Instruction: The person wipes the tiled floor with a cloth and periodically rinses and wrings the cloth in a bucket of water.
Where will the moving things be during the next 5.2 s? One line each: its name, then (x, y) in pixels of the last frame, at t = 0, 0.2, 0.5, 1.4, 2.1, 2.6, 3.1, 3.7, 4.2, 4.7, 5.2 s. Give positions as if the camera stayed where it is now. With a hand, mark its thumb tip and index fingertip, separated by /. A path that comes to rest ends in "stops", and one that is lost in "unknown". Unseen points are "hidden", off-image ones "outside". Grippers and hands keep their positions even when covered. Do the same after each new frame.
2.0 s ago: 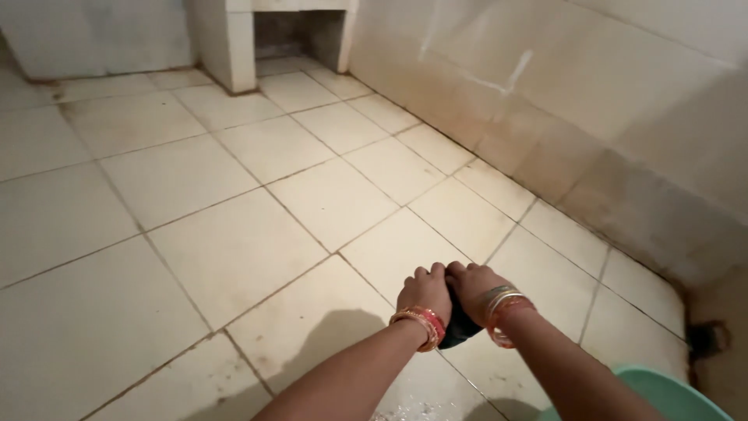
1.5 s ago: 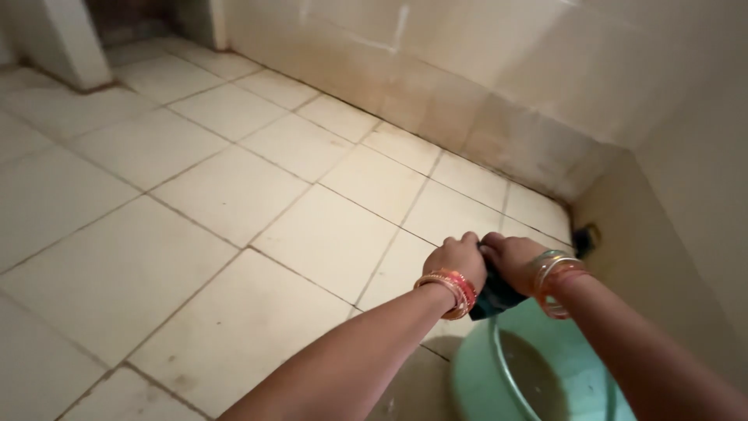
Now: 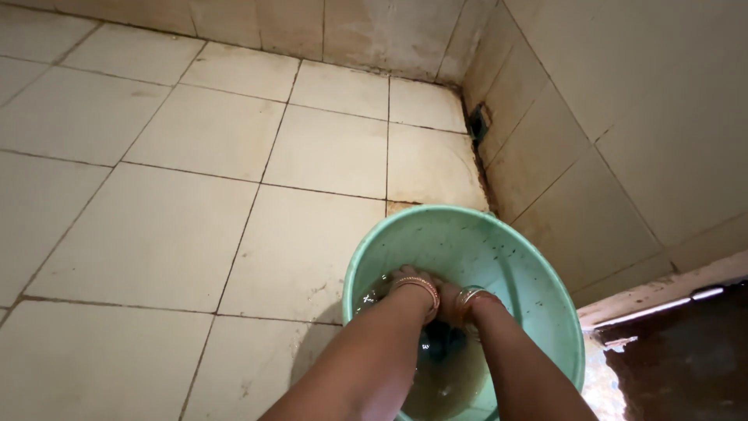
dark teal cloth: (439, 336) (436, 337) (432, 337) (434, 327) (435, 340) (430, 346) (438, 313) (457, 293) (451, 298) (441, 309) (442, 307)
left hand: (421, 323)/(435, 281) (421, 333)/(434, 294) (421, 338)/(433, 306) (418, 305)/(431, 285) (427, 319)/(434, 306) (426, 322)/(425, 314) (452, 269)/(444, 274) (450, 254)/(449, 269) (442, 254)/(439, 269) (436, 258)/(432, 272) (438, 267)/(434, 282)
right hand: (415, 315)/(418, 282) (424, 323)/(430, 292) (440, 339)/(433, 305) (452, 281)/(445, 281) (435, 315)/(432, 308) (422, 323)/(424, 313) (443, 279)/(443, 289) (460, 258)/(454, 264) (446, 254)/(446, 277) (432, 265)/(425, 284) (434, 259)/(432, 280)

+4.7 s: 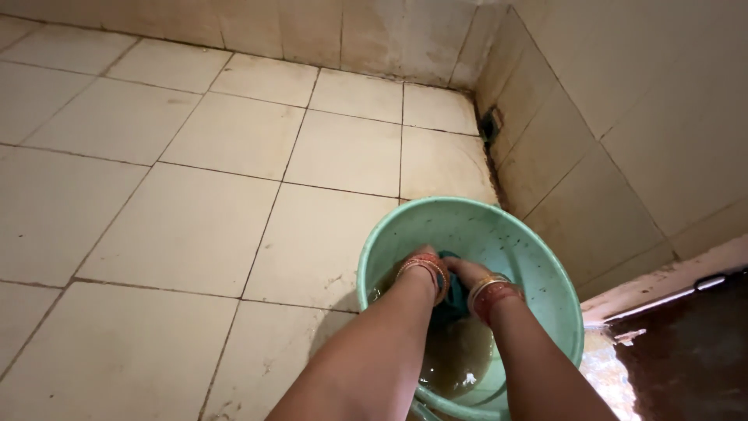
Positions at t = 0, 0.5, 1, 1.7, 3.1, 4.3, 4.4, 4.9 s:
dark teal cloth: (453, 297) (455, 296) (455, 299) (459, 297) (308, 206) outside outside outside
left hand: (448, 247)/(444, 262) (450, 256)/(446, 272) (452, 253)/(447, 270) (452, 249)/(448, 264) (269, 177)/(301, 197) outside outside outside
right hand: (444, 254)/(438, 274) (446, 249)/(445, 271) (446, 252)/(438, 268) (453, 250)/(455, 271) (281, 159)/(302, 185) outside outside outside

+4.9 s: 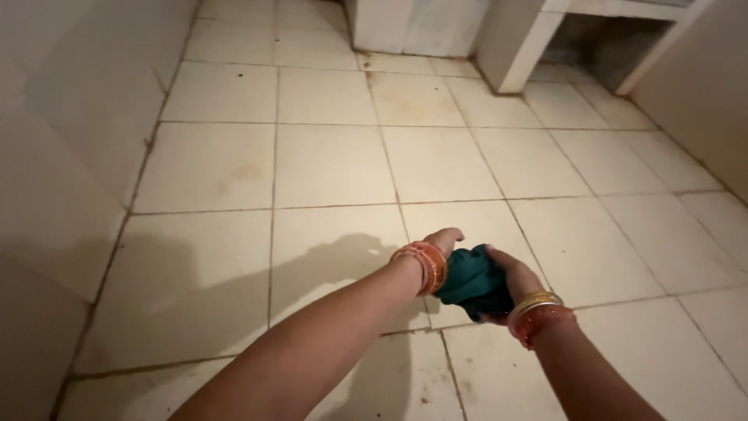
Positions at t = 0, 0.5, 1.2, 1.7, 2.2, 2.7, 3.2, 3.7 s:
dark teal cloth: (473, 281) (398, 260) (354, 271) (342, 253) (338, 243) (333, 278) (334, 260) (334, 273)
left hand: (463, 233)/(453, 250) (379, 243)/(375, 245) (314, 248)/(321, 234) (307, 272)/(308, 256) (283, 266)/(305, 244) (305, 292)/(301, 285) (299, 254)/(309, 241) (300, 308)/(320, 276)
right hand: (488, 244)/(485, 262) (411, 240)/(412, 245) (371, 237)/(378, 235) (363, 223)/(372, 223) (366, 255)/(374, 245) (349, 298)/(373, 269) (366, 248)/(366, 234) (372, 306)/(369, 292)

